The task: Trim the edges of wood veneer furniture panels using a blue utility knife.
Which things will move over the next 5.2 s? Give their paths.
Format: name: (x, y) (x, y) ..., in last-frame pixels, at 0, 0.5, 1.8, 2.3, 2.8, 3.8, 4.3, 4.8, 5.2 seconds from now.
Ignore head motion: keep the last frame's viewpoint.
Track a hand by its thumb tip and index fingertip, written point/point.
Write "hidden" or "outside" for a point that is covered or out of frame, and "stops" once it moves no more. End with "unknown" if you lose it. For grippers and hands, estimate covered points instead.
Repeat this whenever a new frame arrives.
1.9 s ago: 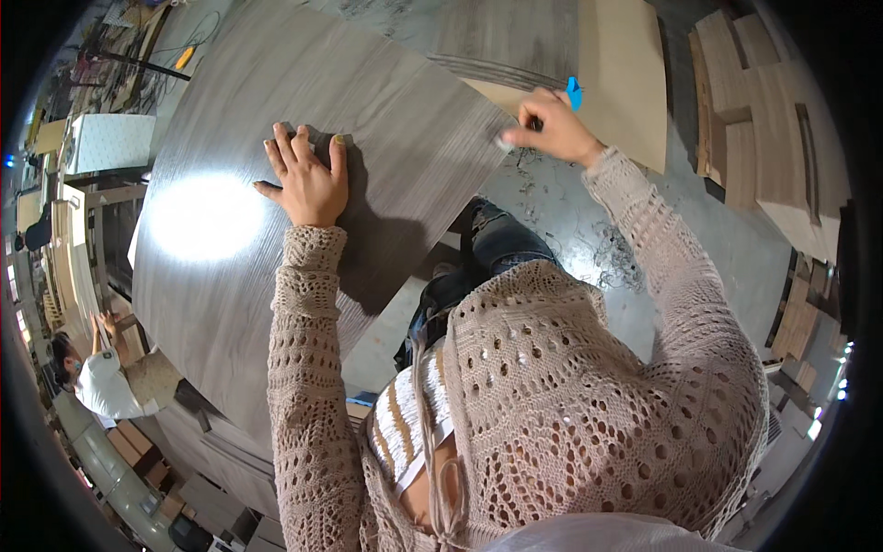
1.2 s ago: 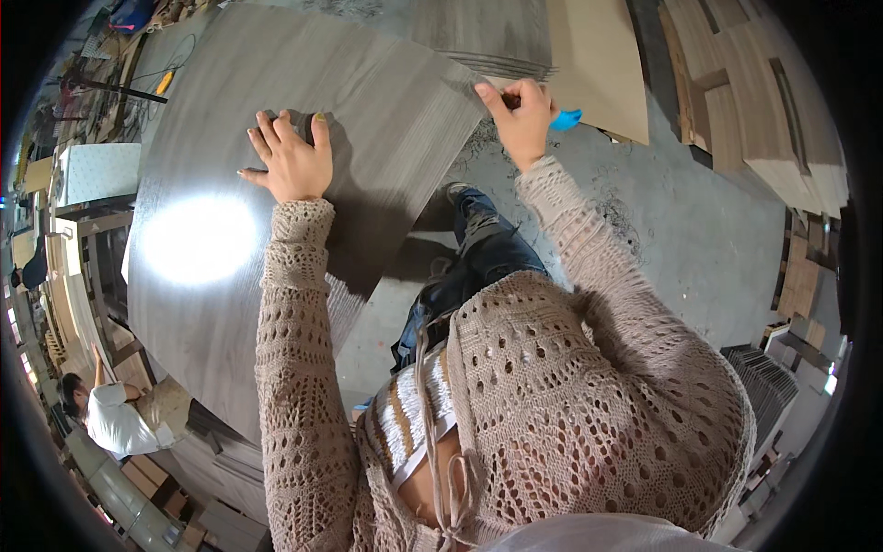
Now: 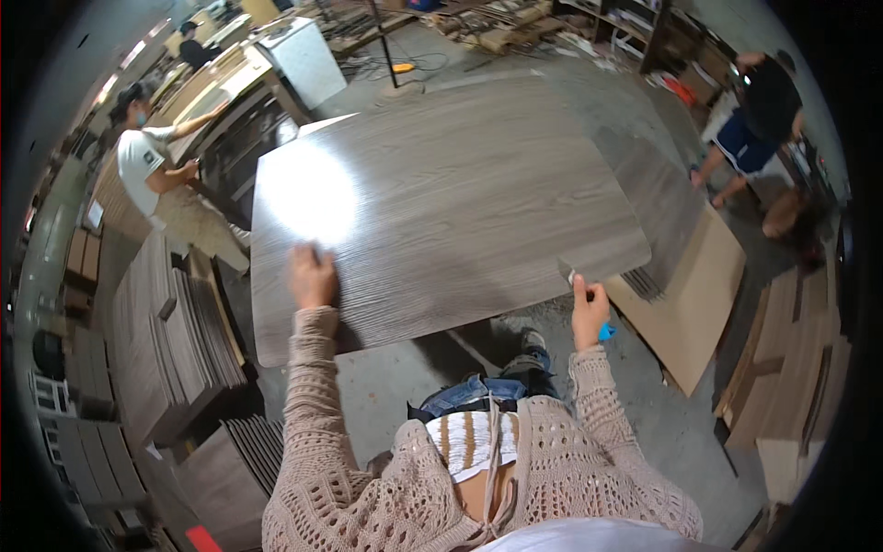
grey wood veneer panel: (435, 207) (434, 214) (466, 211) (505, 189) (505, 187) (528, 188) (520, 206) (499, 201) (500, 183)
blue utility knife: (590, 306) (606, 266) (619, 185) (601, 139) (612, 185) (631, 245) (631, 343) (616, 408) (619, 370)
left hand: (333, 255)/(317, 248) (280, 332)/(285, 346) (436, 404)/(435, 402) (540, 358)/(556, 378) (558, 346)/(569, 376) (560, 228)/(546, 196) (560, 220)/(545, 186) (432, 197)/(418, 177) (344, 219)/(319, 229)
right hand: (577, 279)/(583, 296) (587, 233)/(594, 253) (594, 165)/(597, 179) (583, 121)/(584, 135) (594, 173)/(599, 183) (612, 230)/(619, 244) (600, 339)/(611, 347) (643, 382)/(620, 388) (624, 343)/(610, 346)

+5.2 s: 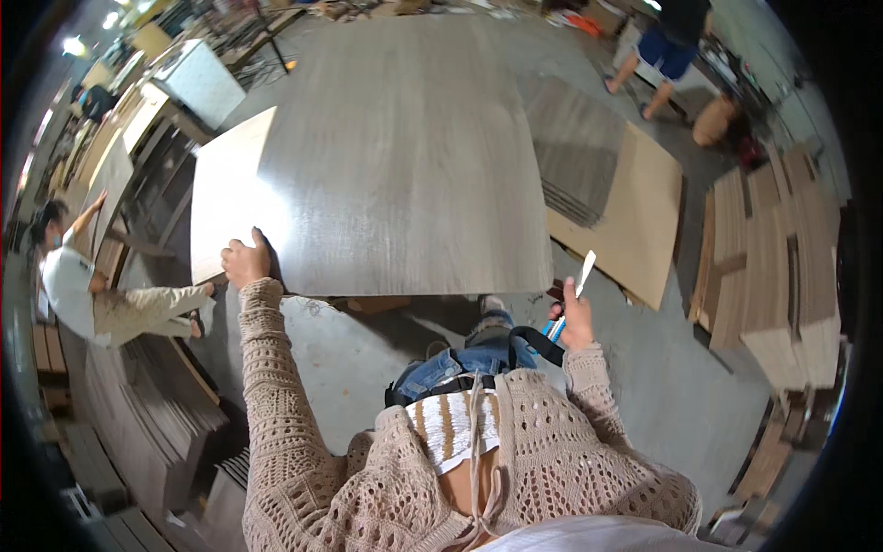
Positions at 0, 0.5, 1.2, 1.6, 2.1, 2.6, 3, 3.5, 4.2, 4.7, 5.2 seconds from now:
grey wood veneer panel: (400, 152) (377, 153) (366, 179) (371, 187) (378, 183) (390, 172) (383, 185) (376, 194) (364, 215) (360, 233) (359, 238)
blue utility knife: (570, 306) (581, 249) (544, 143) (532, 134) (559, 131) (556, 143) (556, 145) (528, 229) (501, 298) (508, 294) (496, 367)
left hand: (256, 230)/(236, 247) (269, 298)/(268, 316) (354, 366)/(362, 388) (351, 367)/(351, 385) (350, 363)/(355, 376) (386, 348)/(387, 363) (389, 356)/(396, 362) (402, 352)/(407, 361) (394, 336)/(389, 335) (395, 337)/(388, 339) (398, 350)/(375, 348)
right hand: (567, 278)/(554, 285) (563, 231)/(558, 227) (528, 115)/(522, 131) (510, 119)/(519, 131) (534, 138)/(550, 141) (546, 117)/(544, 132) (545, 130)/(546, 143) (507, 212)/(513, 220) (480, 288)/(487, 292) (488, 282)/(493, 287) (468, 374)/(480, 369)

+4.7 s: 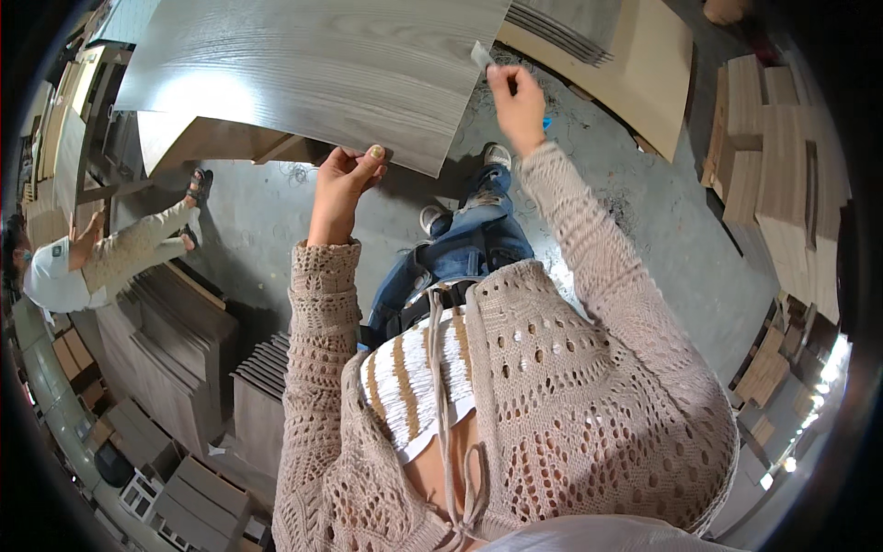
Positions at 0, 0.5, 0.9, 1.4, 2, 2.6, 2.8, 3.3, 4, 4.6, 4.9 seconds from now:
grey wood veneer panel: (315, 34) (314, 38) outside outside outside outside outside (268, 21) (284, 47) (292, 68) (316, 83)
blue utility knife: (513, 90) (511, 172) (552, 188) (527, 138) outside outside outside (557, 10) outside outside outside
left hand: (377, 148)/(370, 153) (383, 162)/(354, 167) (431, 172)/(444, 149) (451, 191)/(445, 183) (512, 109)/(504, 79) (476, 67)/(447, 44) (421, 108)/(398, 93) (347, 71)/(297, 89) (428, 144)/(412, 94) (418, 212)/(413, 166) (416, 263)/(414, 218)
right hand: (486, 75)/(494, 84) (477, 183)/(491, 177) (571, 132)/(545, 147) (518, 96)/(508, 109) outside outside outside (531, 1)/(527, 7) outside outside outside

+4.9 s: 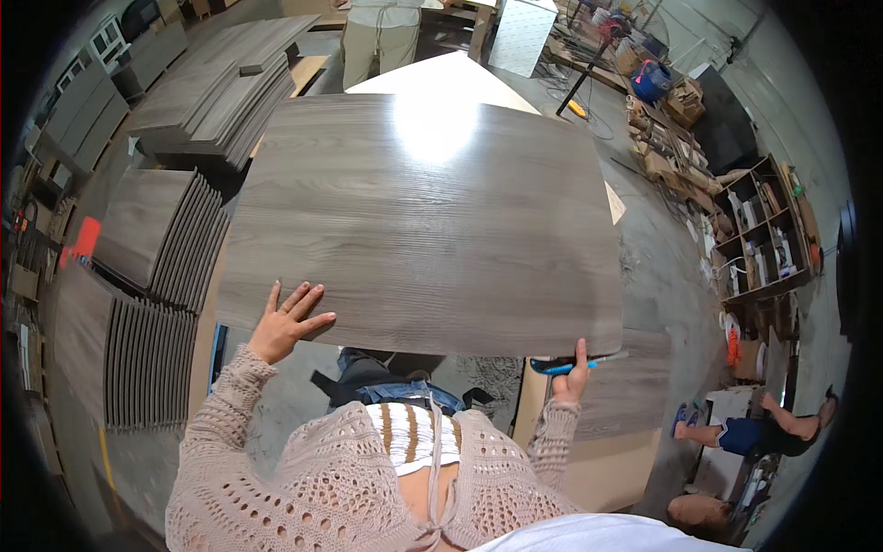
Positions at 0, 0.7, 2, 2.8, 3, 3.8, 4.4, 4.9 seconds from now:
grey wood veneer panel: (425, 221) (432, 267) (575, 24) (521, 62) (519, 101) (538, 174) (577, 178) (540, 155)
blue utility knife: (573, 366) (719, 437) (738, 311) (745, 315) (724, 300) (672, 346) (648, 385) (571, 349)
left hand: (302, 323)/(335, 315) (258, 335)/(316, 305) (267, 29)/(287, 39) (286, 70)/(301, 98) (313, 95)/(314, 121) (315, 129)/(305, 131) (330, 81)/(323, 77) (488, 119)/(488, 101)
right hand: (582, 340)/(582, 334) (729, 418)/(729, 409) (767, 301)/(756, 295) (751, 286)/(742, 304) (726, 277)/(718, 300) (667, 331)/(667, 350) (647, 365)/(644, 382) (578, 316)/(571, 336)

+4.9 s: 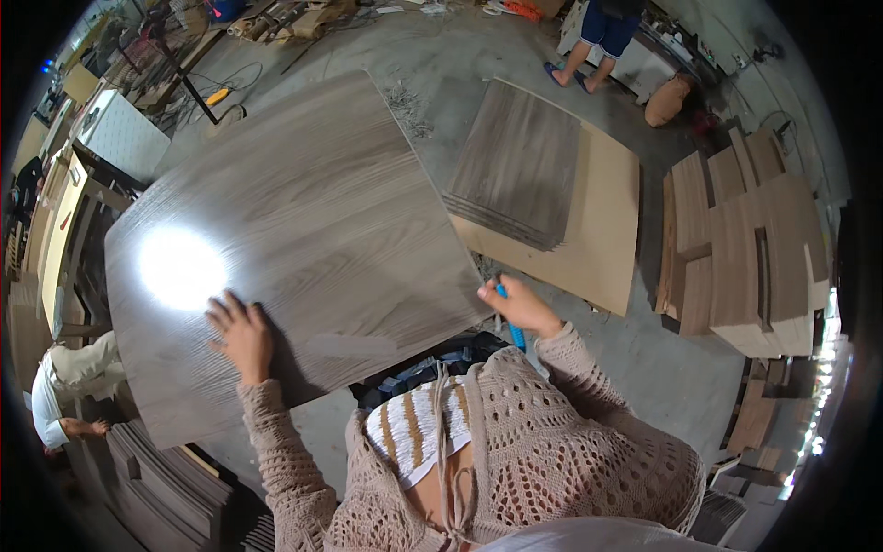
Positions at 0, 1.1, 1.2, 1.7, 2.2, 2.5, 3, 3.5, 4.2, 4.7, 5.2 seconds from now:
grey wood veneer panel: (290, 248) (273, 275) (278, 272) (291, 272) (297, 274) (281, 277) (256, 283) (240, 266) (268, 248) (287, 262) (287, 253)
blue utility knife: (505, 301) (388, 262) (383, 258) (390, 252) (441, 218) (431, 253) (415, 297) (449, 324) (492, 318) (479, 274) (507, 323)
left hand: (249, 307)/(224, 296) (214, 281)/(193, 283) stops
right hand: (480, 289)/(489, 289) (391, 276)/(395, 257) (386, 271)/(390, 251) (394, 264)/(395, 242) (428, 251)/(428, 244) (413, 253)/(426, 255) (415, 305)/(405, 286) (444, 330)/(438, 309) (488, 323)/(486, 303) (474, 280)/(473, 263) (500, 328)/(498, 308)

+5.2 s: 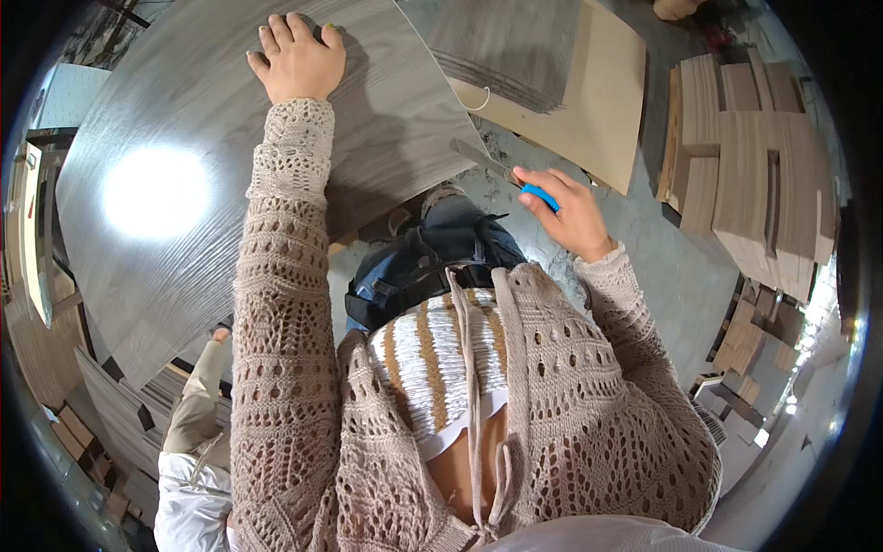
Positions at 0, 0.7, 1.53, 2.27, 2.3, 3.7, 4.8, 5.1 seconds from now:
grey wood veneer panel: (248, 138) (230, 128) hidden (187, 139) (184, 142) (228, 123) (258, 103) (260, 97)
blue utility knife: (533, 192) (516, 105) outside outside outside (413, 10) (496, 111) (525, 98)
left hand: (325, 29)/(287, 12) (310, 7)/outside unknown
right hand: (524, 198)/(520, 173) (507, 113)/(504, 89) outside outside outside (387, 6)/(406, 15) (490, 113)/(496, 91) (519, 98)/(522, 83)

